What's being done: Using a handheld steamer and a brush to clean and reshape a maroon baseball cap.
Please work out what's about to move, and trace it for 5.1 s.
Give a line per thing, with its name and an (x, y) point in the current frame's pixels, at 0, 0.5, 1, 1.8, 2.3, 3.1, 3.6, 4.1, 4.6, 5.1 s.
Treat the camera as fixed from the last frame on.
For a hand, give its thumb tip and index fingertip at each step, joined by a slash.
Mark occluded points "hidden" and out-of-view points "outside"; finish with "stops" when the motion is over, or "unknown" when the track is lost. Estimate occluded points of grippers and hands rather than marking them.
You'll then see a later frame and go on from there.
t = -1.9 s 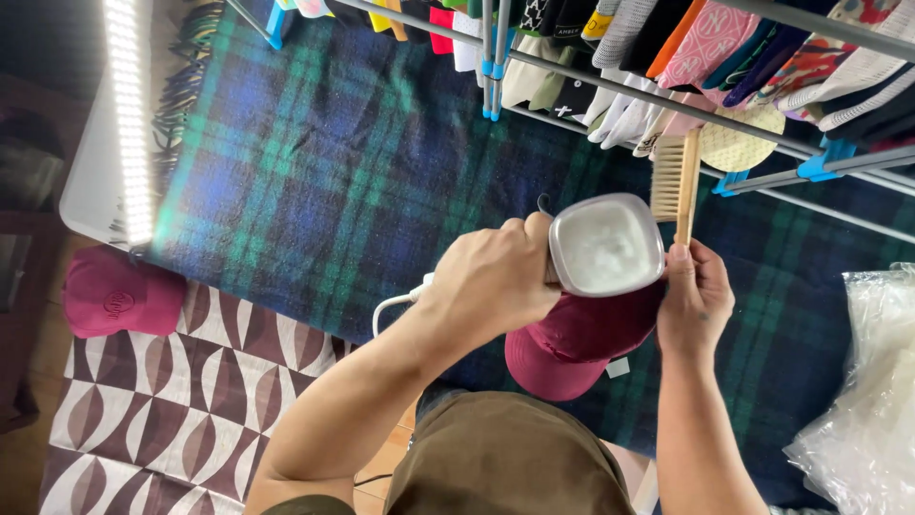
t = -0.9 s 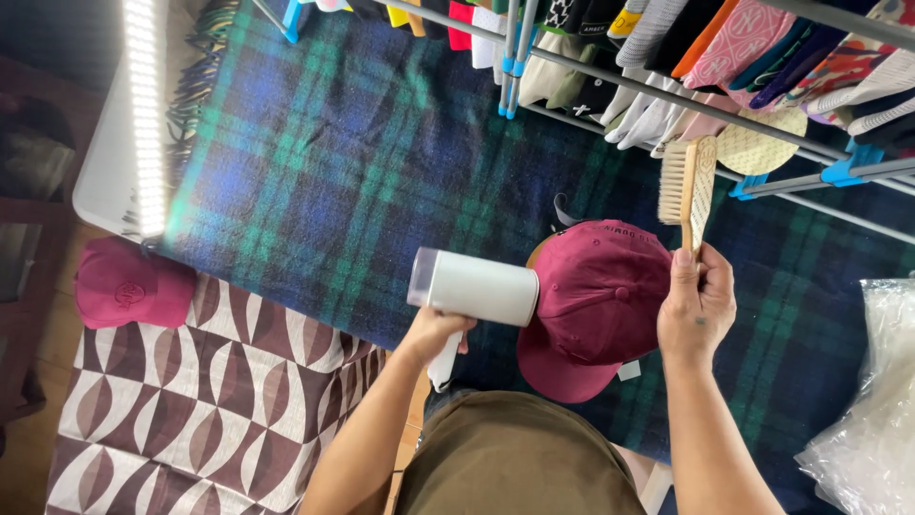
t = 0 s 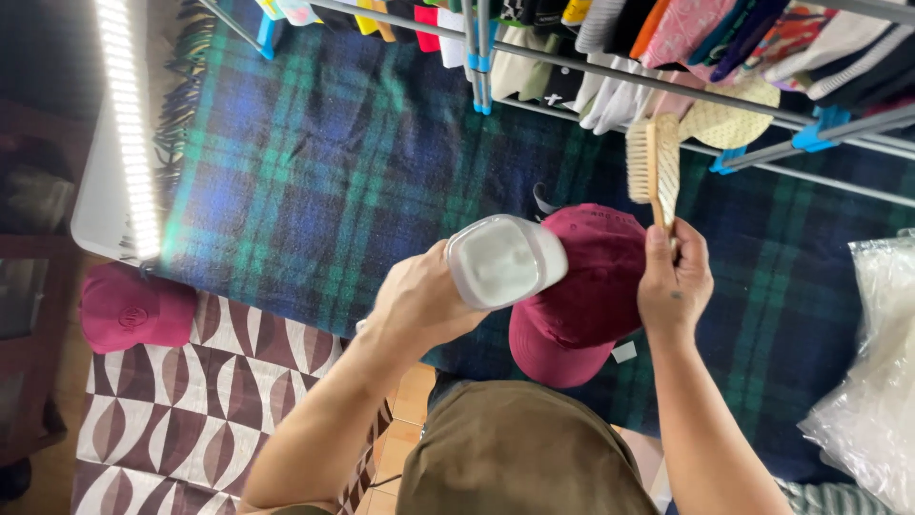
white handheld steamer: (505, 262) (547, 275) (467, 291) (422, 268) (374, 268) (500, 199) (466, 253) (488, 262) (422, 278) (385, 289)
wooden brush: (658, 176) (653, 183) (659, 186) (523, 251) (499, 273) (658, 190) (686, 182) (675, 184) (599, 277) (572, 276)
left hand: (504, 294)/(473, 254) (500, 295)/(494, 255) (478, 315)/(474, 325) (429, 301)/(423, 288) (388, 286)/(385, 294) (480, 235)/(486, 211) (462, 284)/(458, 272) (488, 305)/(460, 282) (420, 310)/(408, 309) (391, 321)/(376, 303)
right hand: (656, 232)/(669, 226) (652, 232)/(666, 224) (657, 235)/(669, 228) (550, 243)/(583, 244) (511, 274)/(526, 247) (676, 234)/(669, 229) (680, 228)/(677, 227) (671, 235)/(679, 232) (651, 295)/(638, 263) (607, 267)/(614, 264)

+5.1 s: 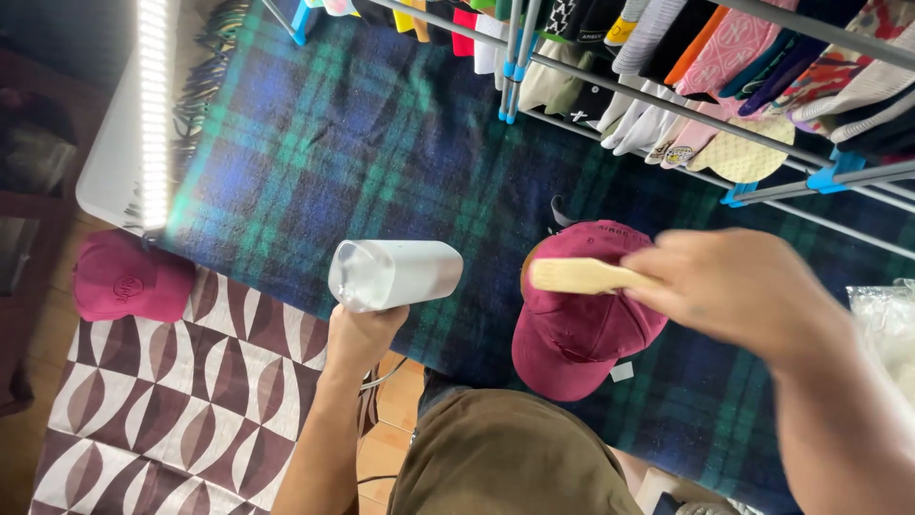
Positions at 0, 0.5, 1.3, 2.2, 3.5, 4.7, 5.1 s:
white handheld steamer: (396, 275) (495, 276) (508, 216) (465, 252) (481, 240) (467, 211) (496, 339)
wooden brush: (590, 278) (628, 190) (705, 191) (694, 195) (695, 191) (702, 205) (684, 270)
left hand: (399, 307)/(385, 288) (488, 313)/(479, 284) (494, 254)/(486, 236) (458, 282)/(452, 262) (472, 275)/(474, 266) (477, 246)/(464, 249) (499, 365)/(466, 335)
right hand: (628, 272)/(634, 270) (660, 235)/(660, 228) (700, 239)/(694, 236) (694, 240)/(687, 236) (691, 235)/(686, 236) (691, 253)/(692, 251) (673, 317)/(680, 314)

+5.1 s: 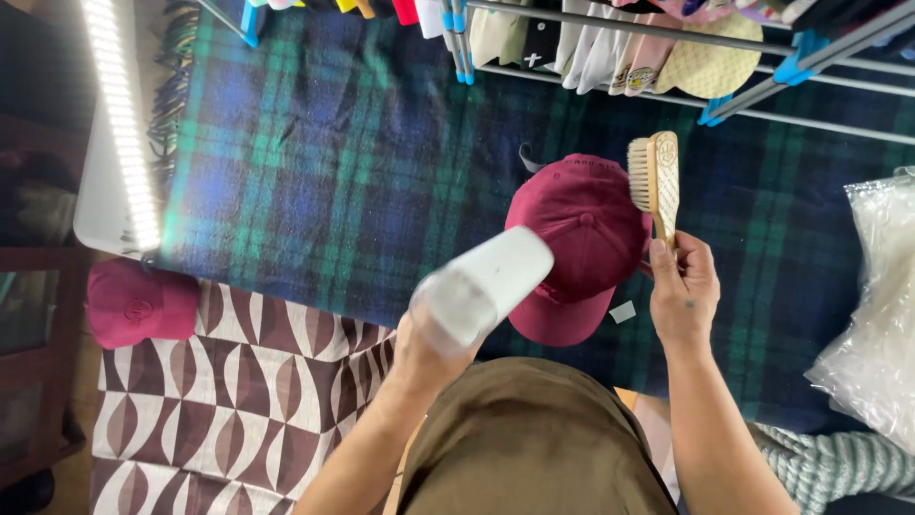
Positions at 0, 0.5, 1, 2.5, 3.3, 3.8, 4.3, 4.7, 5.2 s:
white handheld steamer: (480, 289) (495, 345) (559, 296) (459, 338) (444, 256) (497, 193) (432, 171) (615, 136) (640, 154)
wooden brush: (658, 186) (665, 148) (651, 169) (665, 205) (699, 118) (674, 191) (655, 90) (691, 115) (693, 116)
left hand: (487, 314)/(451, 289) (516, 363)/(484, 337) (526, 325)/(517, 301) (471, 351)/(458, 339) (465, 286)/(447, 245) (477, 224)/(459, 170) (427, 219)/(401, 179) (556, 182)/(551, 142) (575, 166)/(579, 128)
right hand: (654, 235)/(661, 233) (658, 201)/(657, 200) (647, 228)/(653, 224) (659, 255)/(665, 254) (712, 166)/(717, 168) (696, 214)/(693, 230) (664, 118)/(670, 130) (683, 171)/(668, 165) (694, 183)/(673, 183)

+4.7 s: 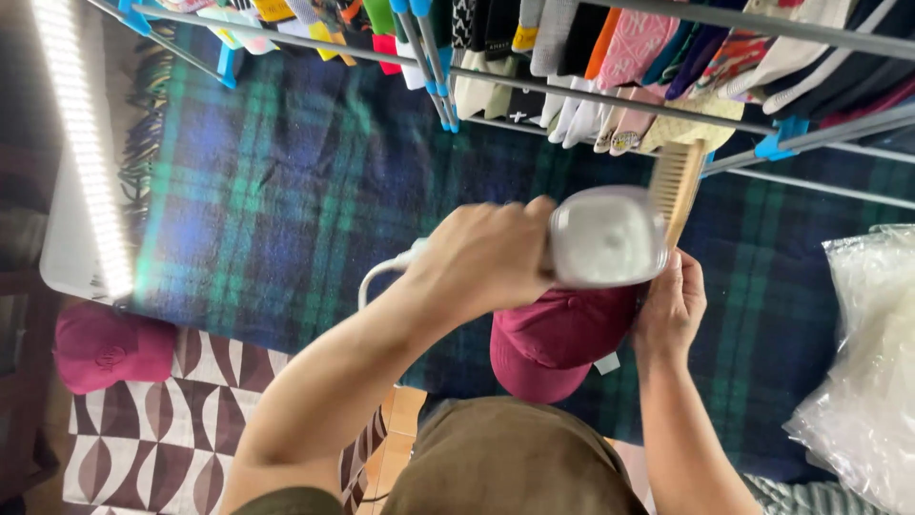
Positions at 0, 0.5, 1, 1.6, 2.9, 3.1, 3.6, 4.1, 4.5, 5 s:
white handheld steamer: (603, 239) (656, 266) (634, 264) (493, 206) outside (585, 459) (397, 280) (389, 273) (390, 269) (394, 284)
wooden brush: (678, 200) (727, 206) (766, 219) (719, 227) outside (893, 508) (666, 390) (654, 366) (665, 378) (713, 440)
left hand: (544, 283)/(539, 236) (563, 267)/(567, 223) (528, 274)/(526, 230) (465, 237)/(462, 217) (684, 511)/(687, 425) (557, 456)/(566, 450) (409, 272)/(404, 277) (405, 274)/(382, 282) (400, 290)/(374, 278) (490, 327)/(488, 308)
right hand: (671, 256)/(656, 245) (681, 259)/(660, 255) (671, 258)/(652, 252) (676, 258)/(657, 252) outside/(907, 473) (826, 442)/(804, 422) (650, 340)/(652, 338) (638, 332)/(646, 333) (634, 347)/(636, 348) (596, 365)/(608, 341)

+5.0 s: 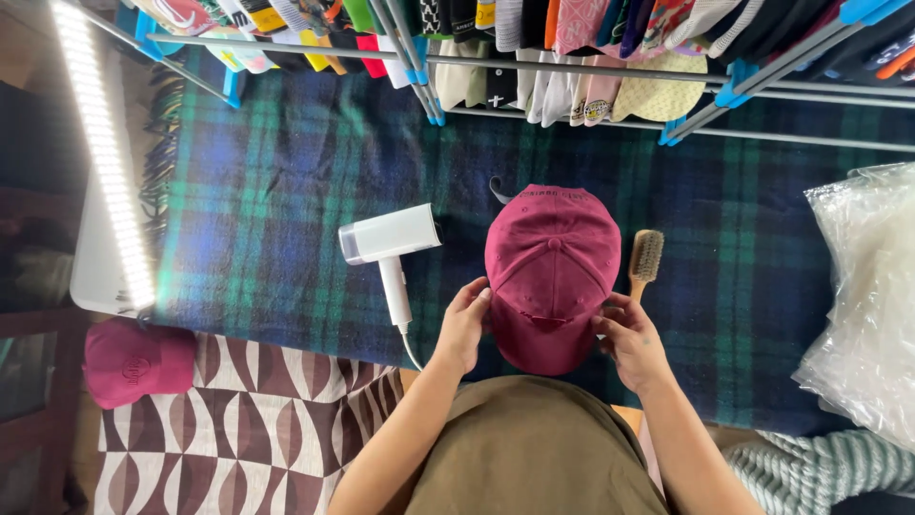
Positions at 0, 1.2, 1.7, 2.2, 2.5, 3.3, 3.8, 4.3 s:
maroon Hard Rock baseball cap: (552, 276) (555, 301) (558, 328) (560, 333) (574, 351) (560, 339) (560, 324) (567, 327)
left hand: (486, 294)/(484, 279) (465, 269)/(467, 239) (468, 317)/(488, 288) (479, 316)/(489, 314) (476, 299)/(484, 298) (541, 260)/(555, 264) (495, 211)/(534, 214) (479, 265)/(493, 243)
right hand: (592, 319)/(601, 295) (652, 279)/(651, 232) (649, 337)/(630, 287) (660, 326)/(633, 318) (703, 287)/(677, 300) (641, 245)/(607, 260) (666, 281)/(603, 285) (701, 284)/(645, 275)

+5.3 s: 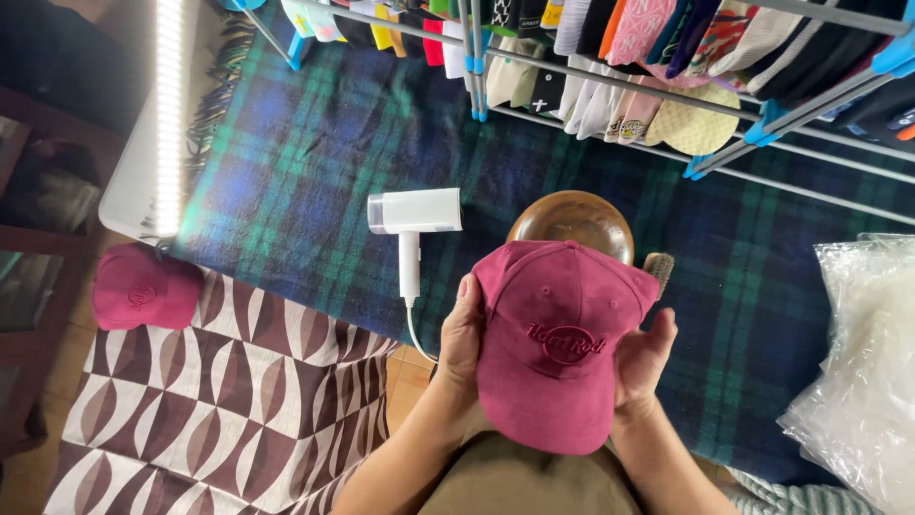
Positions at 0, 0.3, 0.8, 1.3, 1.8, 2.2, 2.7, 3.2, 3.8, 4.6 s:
maroon Hard Rock baseball cap: (559, 340) (579, 345) (586, 341) (597, 318) (600, 323) (560, 340) (322, 375) (234, 310) (201, 278) (196, 275)
left hand: (471, 275)/(496, 279) (485, 279)/(525, 271) (495, 270)/(536, 264) (511, 243)/(544, 233) (512, 248)/(548, 240) (443, 312)/(476, 290) (253, 335)/(260, 338) (189, 310)/(195, 312) (165, 289)/(162, 290) (151, 291)/(150, 297)
right hand: (677, 305)/(605, 267) (705, 320)/(629, 271) (731, 309)/(657, 259) (719, 315)/(669, 260) (692, 317)/(663, 285) (657, 318)/(635, 302) (403, 285)/(372, 259) (225, 256)/(226, 255) (185, 235)/(188, 230) (179, 227)/(175, 225)

